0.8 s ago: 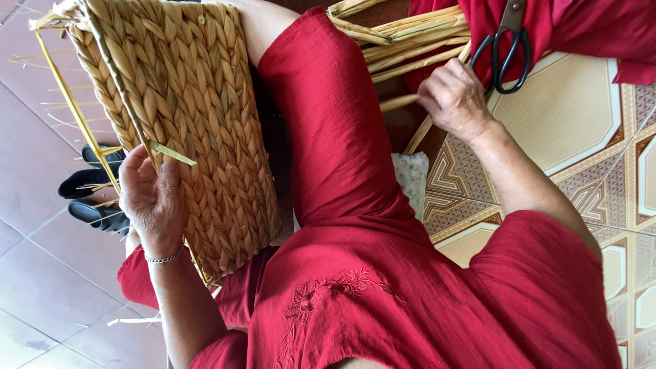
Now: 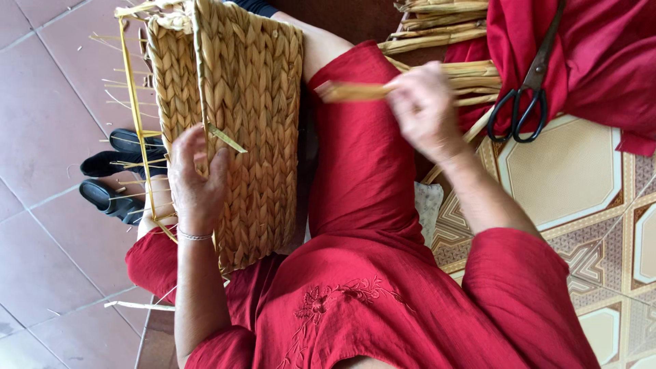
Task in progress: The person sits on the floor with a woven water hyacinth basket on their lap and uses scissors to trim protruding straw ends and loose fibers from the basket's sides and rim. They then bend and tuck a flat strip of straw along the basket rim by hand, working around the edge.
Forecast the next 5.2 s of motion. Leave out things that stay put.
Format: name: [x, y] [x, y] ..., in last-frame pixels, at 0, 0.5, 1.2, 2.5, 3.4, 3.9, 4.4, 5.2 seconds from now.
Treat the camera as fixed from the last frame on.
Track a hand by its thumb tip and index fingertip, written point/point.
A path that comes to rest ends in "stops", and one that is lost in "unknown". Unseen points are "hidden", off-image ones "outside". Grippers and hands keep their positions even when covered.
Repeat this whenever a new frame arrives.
long flat straw strip: [461, 84] [286, 133] [223, 139] [235, 119] [200, 116] [218, 120] [235, 134] [234, 145]
black-handled scissors: [531, 87] [531, 87] [531, 87] [406, 165] [464, 92] [476, 74] [380, 114] [380, 114]
left hand: [222, 150]/[194, 124] [159, 184]/[162, 167] [73, 237]/[85, 221] [91, 203]/[101, 196] [106, 168]/[110, 159] [152, 125]/[153, 104] [195, 133]/[197, 130] [206, 139]/[211, 126]
right hand: [389, 90]/[391, 92] [193, 174]/[192, 159] [418, 60]/[420, 56] [457, 159]/[390, 164] [462, 97]/[447, 96] [467, 93]/[489, 65] [245, 124]/[244, 108] [197, 130]/[197, 117]

